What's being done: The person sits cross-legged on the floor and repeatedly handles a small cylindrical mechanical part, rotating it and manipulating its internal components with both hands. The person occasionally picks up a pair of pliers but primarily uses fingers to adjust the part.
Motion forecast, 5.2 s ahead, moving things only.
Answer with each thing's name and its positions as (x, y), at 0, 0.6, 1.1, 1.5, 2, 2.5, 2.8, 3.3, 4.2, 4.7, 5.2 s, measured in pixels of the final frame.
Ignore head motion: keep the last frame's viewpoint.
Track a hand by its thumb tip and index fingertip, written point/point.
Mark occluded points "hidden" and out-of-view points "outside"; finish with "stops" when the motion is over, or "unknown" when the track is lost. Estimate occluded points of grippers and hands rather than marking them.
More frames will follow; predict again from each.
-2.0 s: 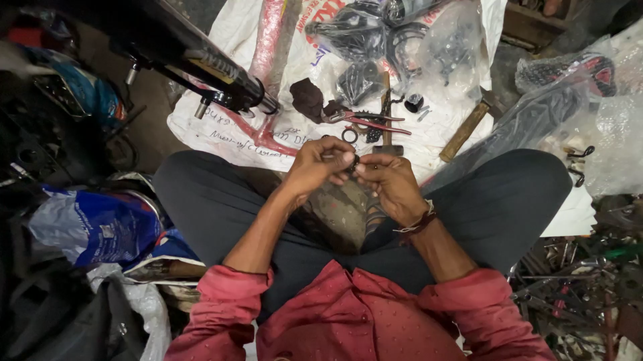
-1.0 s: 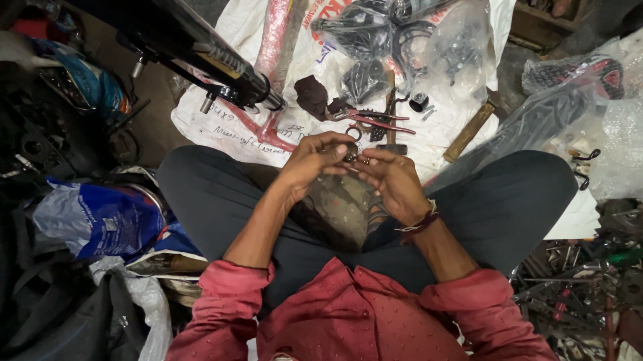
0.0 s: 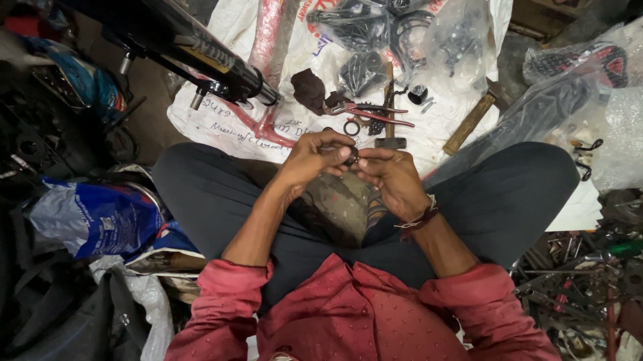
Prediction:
left hand: (348, 150)/(353, 144) (351, 162)/(357, 145) (350, 150)/(354, 144) (349, 150)/(353, 146) (351, 153)/(355, 148) (343, 142)/(350, 139) (343, 142)/(348, 140) (341, 146)/(349, 134) (347, 148)/(349, 145) (349, 151)/(351, 146) (351, 154)/(354, 148)

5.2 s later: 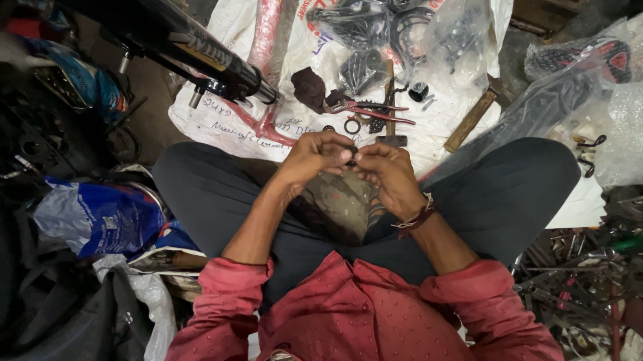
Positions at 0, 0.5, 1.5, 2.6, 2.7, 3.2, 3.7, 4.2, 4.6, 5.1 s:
small black cylindrical bearing cup: (352, 156) (342, 144) (339, 146) (341, 148) (342, 150) (341, 151) (338, 145) (348, 146) (352, 150) (353, 148)
left hand: (350, 153)/(354, 147) (336, 132)/(347, 137) (334, 132)/(342, 139) (336, 134)/(345, 146) (336, 135)/(345, 147) (337, 135)/(345, 151) (331, 131)/(339, 142) (341, 146)/(350, 131) (347, 156)/(354, 138) (346, 159)/(353, 135)
right hand: (360, 156)/(358, 153) (376, 152)/(371, 141) (363, 149)/(361, 143) (358, 161)/(351, 152) (354, 164)/(345, 154) (349, 163)/(344, 154) (351, 168)/(342, 152) (361, 151)/(358, 144) stops

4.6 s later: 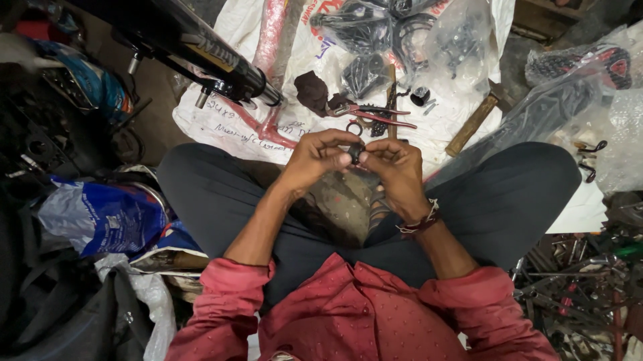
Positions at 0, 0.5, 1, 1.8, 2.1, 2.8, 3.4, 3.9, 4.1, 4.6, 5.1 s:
small black cylindrical bearing cup: (356, 152) (356, 150) (357, 152) (353, 152) (357, 155) (358, 157) (353, 156) (350, 153) (352, 156) (339, 139) (344, 144)
left hand: (351, 158)/(358, 140) (350, 161)/(356, 138) (347, 164)/(358, 136) (351, 162)/(356, 139) (353, 169)/(361, 139) (350, 169)/(360, 142) (351, 164)/(353, 145) (348, 162)/(353, 142) (354, 169)/(358, 146) (334, 147)/(352, 129) (339, 150)/(353, 132)
right hand: (362, 156)/(363, 148) (366, 155)/(365, 149) (373, 150)/(368, 143) (365, 157)/(364, 147) (364, 158)/(365, 149) (368, 158)/(368, 148) (361, 159)/(363, 152) (361, 159)/(361, 150) (362, 161)/(363, 151) (370, 164)/(362, 129) (371, 167)/(348, 136)

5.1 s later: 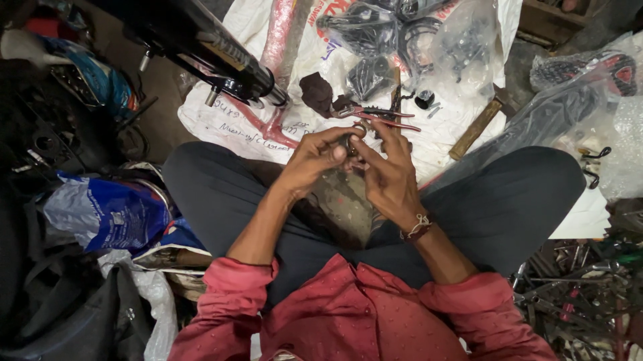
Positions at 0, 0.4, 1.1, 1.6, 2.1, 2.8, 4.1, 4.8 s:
small black cylindrical bearing cup: (351, 145) (352, 150) (339, 138) (339, 147) (344, 144) (339, 151) (340, 138) (343, 144)
left hand: (345, 151)/(360, 134) (341, 158)/(357, 136) (322, 121)/(342, 136) (328, 129)/(343, 151) (344, 157)/(345, 133) (325, 130)/(343, 151) (335, 150)/(339, 124) (333, 153)/(339, 133)
right hand: (377, 169)/(355, 138) (366, 175)/(354, 155) (358, 171)/(359, 133) (361, 170)/(345, 141) (354, 182)/(349, 153) (354, 175)/(343, 149) (356, 178)/(347, 147) (353, 178)/(354, 140)

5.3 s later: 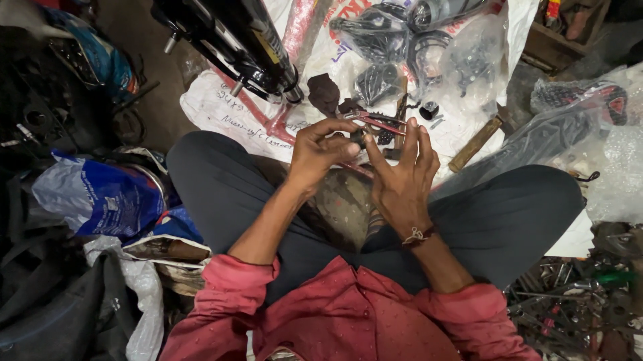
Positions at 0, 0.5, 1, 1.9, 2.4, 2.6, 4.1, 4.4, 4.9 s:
small black cylindrical bearing cup: (358, 138) (353, 129) (346, 129) (353, 141) (361, 138) (363, 142) (357, 139) (356, 136) (353, 136)
left hand: (355, 149)/(353, 129) (347, 140)/(344, 123) (340, 140)/(335, 123) (346, 149)/(350, 128) (354, 154)/(358, 126) (355, 156)/(357, 133) (353, 157)/(354, 139) (344, 140)/(348, 122) (349, 149)/(351, 123)
right hand: (385, 167)/(366, 138) (368, 177)/(378, 134) (357, 184)/(363, 146) (351, 198)/(357, 147) (357, 181)/(384, 130) (354, 181)/(376, 134) (361, 193)/(363, 150) (378, 195)/(377, 134) (368, 194)/(365, 138)

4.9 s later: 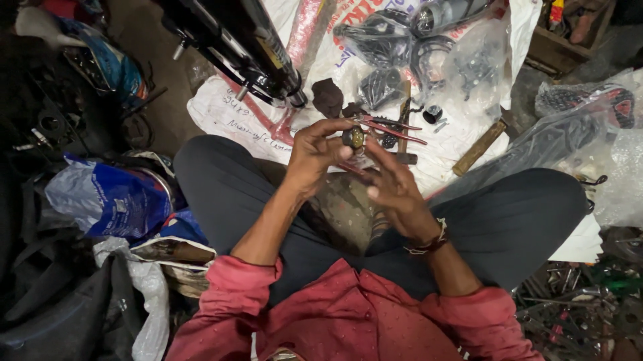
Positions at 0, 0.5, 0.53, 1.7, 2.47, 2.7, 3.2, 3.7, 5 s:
small black cylindrical bearing cup: (354, 138) (342, 132) (340, 133) (360, 140) (350, 145) (350, 148) (351, 149) (352, 150) (348, 138)
left hand: (349, 152)/(351, 126) (331, 135)/(342, 115) (332, 135)/(344, 116) (351, 143)/(359, 123) (334, 125)/(352, 151) (337, 128)/(354, 152) (337, 130)/(359, 147) (336, 133)/(361, 140) (342, 136)/(349, 126)
right hand: (368, 196)/(365, 140) (371, 174)/(377, 143) (371, 174)/(377, 143) (383, 176)/(384, 146) (361, 188)/(358, 157) (360, 188)/(356, 159) (363, 187)/(353, 167) (358, 186)/(361, 148) (367, 178)/(364, 146)

